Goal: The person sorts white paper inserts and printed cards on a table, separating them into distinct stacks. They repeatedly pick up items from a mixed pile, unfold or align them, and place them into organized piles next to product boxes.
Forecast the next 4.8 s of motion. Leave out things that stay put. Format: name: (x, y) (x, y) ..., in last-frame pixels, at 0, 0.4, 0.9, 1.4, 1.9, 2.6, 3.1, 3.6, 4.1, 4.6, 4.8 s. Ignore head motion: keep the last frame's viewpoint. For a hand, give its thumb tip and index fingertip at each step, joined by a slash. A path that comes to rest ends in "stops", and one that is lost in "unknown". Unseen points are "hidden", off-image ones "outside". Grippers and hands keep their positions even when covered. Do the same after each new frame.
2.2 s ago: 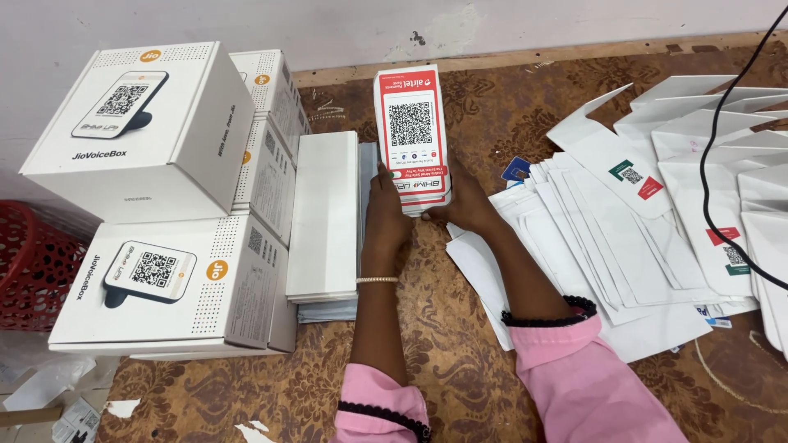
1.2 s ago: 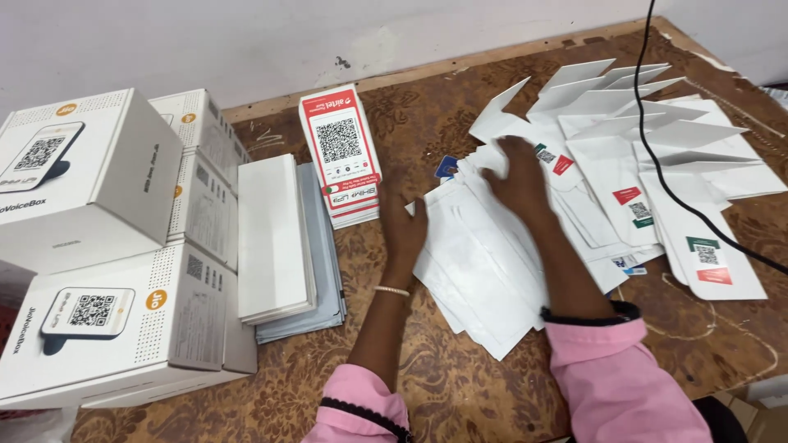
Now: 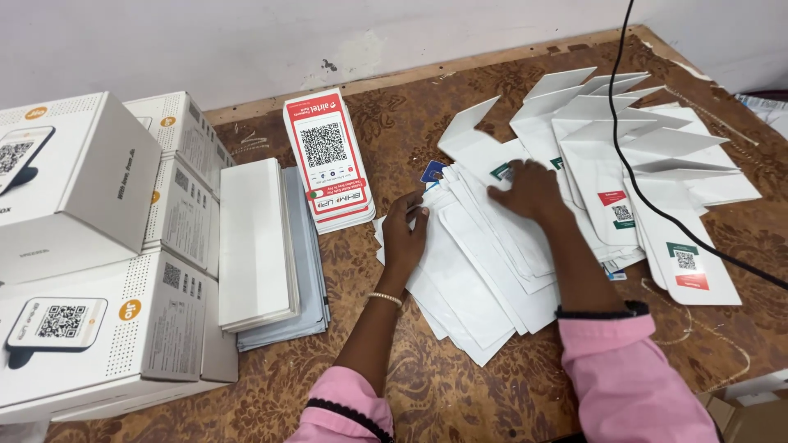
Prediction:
white folded QR standee: (495, 162) (451, 108) (324, 140) (330, 149) (326, 154) (326, 154) (326, 154) (326, 154) (326, 154) hidden hidden
white folded QR standee: (608, 192) (608, 192) (608, 192) (608, 192) (608, 192) (611, 189) (538, 200) (505, 194) (363, 118) (328, 142) (327, 144)
left hand: (425, 207)/(421, 191) (398, 194)/(384, 176) (334, 197)/(295, 184) (343, 208)/(305, 192) (410, 200)/(402, 178) (440, 217)/(444, 203) (439, 218)/(446, 207) (425, 207)/(425, 191) (362, 189)/(341, 169) (348, 197)/(304, 186) (352, 201)/(305, 189)
right hand: (491, 190)/(518, 168) (487, 132)/(487, 130) (361, 154)/(354, 144) (363, 192)/(365, 167) (457, 172)/(460, 158) (573, 201)/(607, 193) (527, 213)/(549, 184) (496, 232)/(520, 223) (406, 125)/(401, 113) (360, 179)/(357, 156) (358, 180)/(364, 147)

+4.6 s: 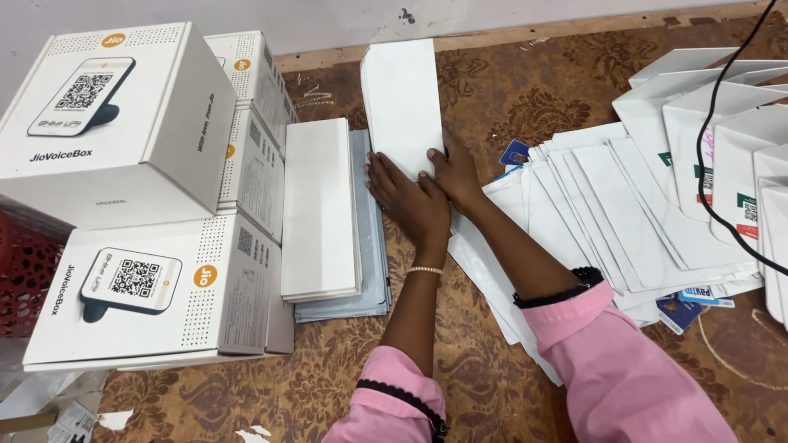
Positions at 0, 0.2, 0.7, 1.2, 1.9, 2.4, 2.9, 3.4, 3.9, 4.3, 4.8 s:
white folded QR standee: outside outside outside outside (627, 177) (591, 168) (503, 114) (403, 98) (403, 87) (401, 107) (409, 117)
left hand: (421, 173)/(376, 155) (424, 177)/(376, 158) (472, 173)/(428, 146) (515, 200)/(513, 184) (513, 197)/(512, 188) (506, 187)/(492, 167) (491, 182)/(464, 147) (392, 171)/(370, 122) (389, 174)/(365, 119) (402, 169)/(379, 133) (407, 185)/(383, 148)
right hand: (431, 154)/(431, 128) (430, 155)/(441, 119) (502, 186)/(499, 165) (747, 233)/outside (570, 200)/(606, 170) (553, 201)/(553, 174) (538, 137)/(539, 118) (433, 149)/(448, 99) (433, 143)/(452, 105) (433, 154)/(444, 123) (473, 178)/(486, 146)

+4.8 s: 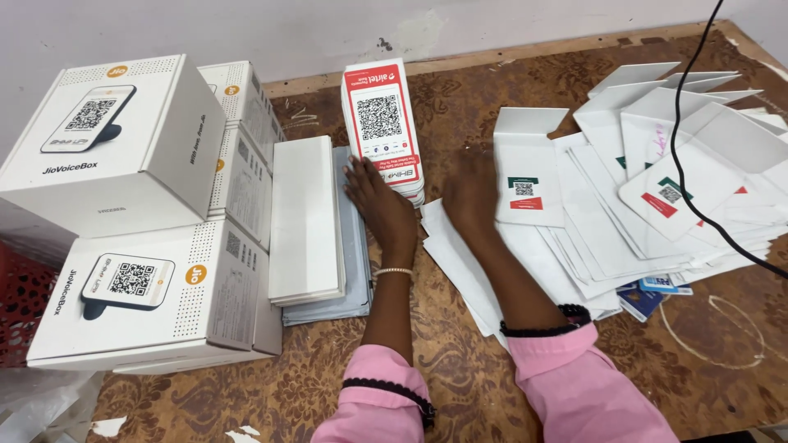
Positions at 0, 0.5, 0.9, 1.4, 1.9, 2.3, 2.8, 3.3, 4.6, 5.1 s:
white folded QR standee: (527, 177) (520, 160) (508, 164) (478, 113) (404, 91) (379, 107) (381, 122) stops
white folded QR standee: (680, 182) (680, 182) (680, 182) (680, 182) (680, 182) (680, 182) (680, 182) (680, 182) (537, 140) (447, 99)
left hand: (387, 190)/(362, 157) (420, 190)/(422, 173) (452, 198)/(457, 182) (460, 183)/(452, 165) (389, 163)/(364, 133) (379, 175)/(354, 158) (385, 182)/(353, 167) (401, 178)/(368, 151) (491, 196)/(488, 176) (465, 185)/(428, 151)
right hand: (450, 181)/(460, 151) (479, 188)/(516, 161) (477, 201)/(520, 180) (515, 130)/(511, 118) (432, 162)/(440, 126) (416, 157)/(418, 135) (418, 172)/(424, 150) (435, 180)/(438, 160) (555, 189)/(561, 159) (501, 136)/(500, 121)

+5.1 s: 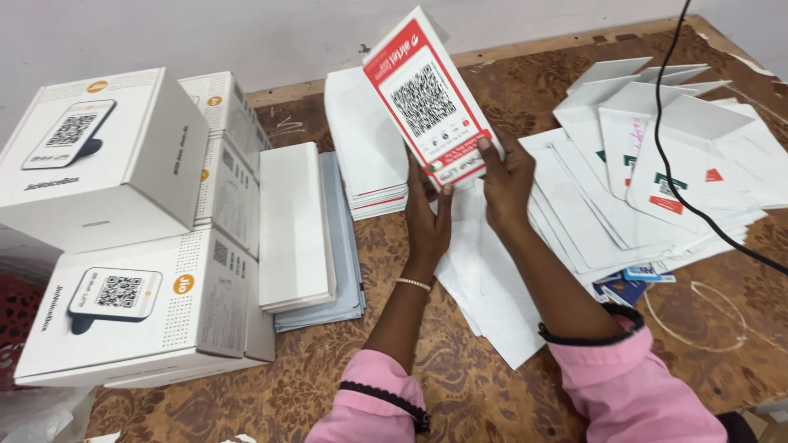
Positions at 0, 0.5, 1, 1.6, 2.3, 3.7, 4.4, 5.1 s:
white folded QR standee: (426, 101) (360, 115) (362, 126) (360, 127) stops
white folded QR standee: (674, 176) (674, 176) (674, 176) (674, 176) (674, 176) (619, 173) (518, 188) (514, 160)
left hand: (448, 185)/(410, 154) (367, 186)/(333, 154) (373, 184)/(334, 167) (371, 188)/(336, 167) (370, 188)/(334, 168) (476, 203)/(476, 193) (473, 203)/(474, 192) (452, 190)/(455, 175)
right hand: (481, 136)/(480, 122) (391, 148)/(390, 140) (389, 178)/(403, 147) (392, 179)/(403, 146) (393, 182)/(403, 149) (568, 204)/(603, 181) (497, 218)/(526, 188) (532, 162)/(543, 151)

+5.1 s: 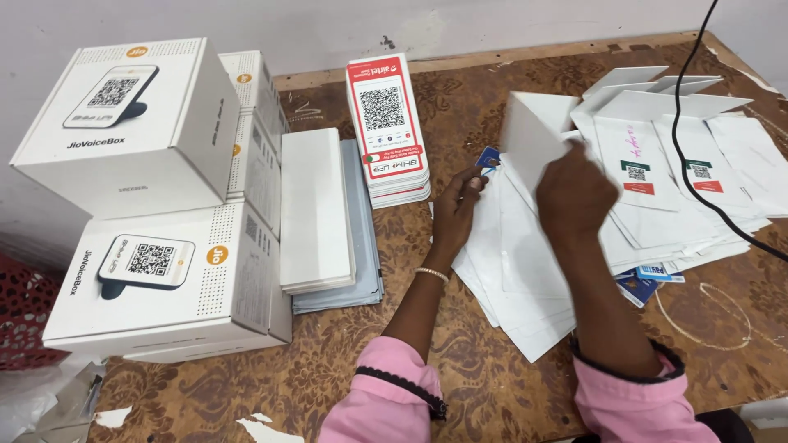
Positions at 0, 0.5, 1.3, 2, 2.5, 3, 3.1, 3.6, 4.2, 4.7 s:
white folded QR standee: (539, 154) (422, 69) (384, 113) (371, 111) (371, 111) (371, 111) (371, 111) (371, 111) hidden hidden
QR standee with pink writing: (633, 160) (633, 160) (633, 160) (641, 155) (598, 160) (506, 143) (503, 135) (416, 78) (383, 80) (372, 106)
left hand: (477, 179)/(480, 165) (410, 151)/(378, 125) (408, 172)/(358, 158) (456, 180)/(449, 153) (491, 189)/(494, 177) (501, 193)/(481, 156) (499, 192)/(474, 149) (403, 153)/(384, 113) (393, 154)/(367, 118) (380, 164)/(350, 140)
right hand: (562, 155)/(573, 144) (457, 118)/(455, 119) (421, 167)/(426, 150) (598, 180)/(658, 171) (563, 197)/(572, 201) (558, 170)/(557, 160) (553, 170)/(553, 158) (453, 138)/(453, 110) (420, 136)/(429, 108) (411, 158)/(415, 121)

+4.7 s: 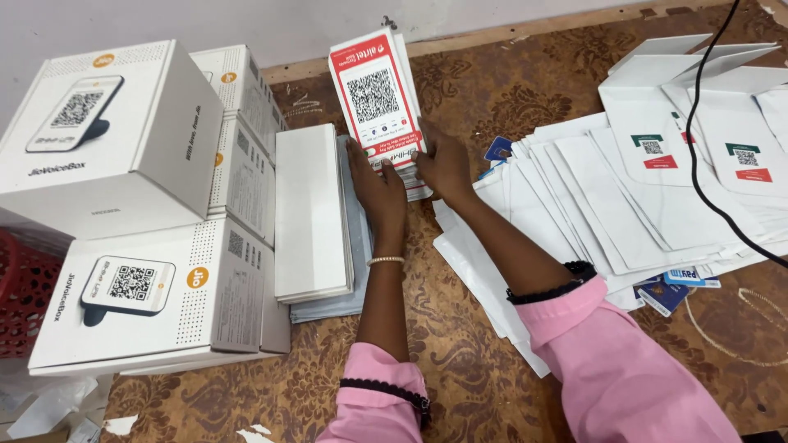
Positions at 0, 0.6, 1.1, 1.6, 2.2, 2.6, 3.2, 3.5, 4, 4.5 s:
white folded QR standee: (648, 135) (648, 135) (648, 135) (664, 135) (667, 137) (638, 138) (624, 144) (630, 112) (458, 64) (379, 102)
left hand: (384, 164)/(352, 140) (386, 166)/(355, 136) (397, 169)/(357, 142) (513, 206)/(512, 175) (513, 209)/(515, 186) (510, 209)/(511, 188) (507, 206)/(506, 184) (502, 199)/(498, 171) (453, 167)/(419, 131) (416, 156)/(367, 145)
right hand: (417, 156)/(421, 117) (420, 168)/(430, 131) (426, 188)/(422, 146) (611, 173)/(637, 151) (620, 171)/(675, 157) (601, 184)/(643, 172) (577, 180)/(631, 161) (603, 167)/(623, 160) (501, 110)/(487, 109) (427, 148)/(431, 127)

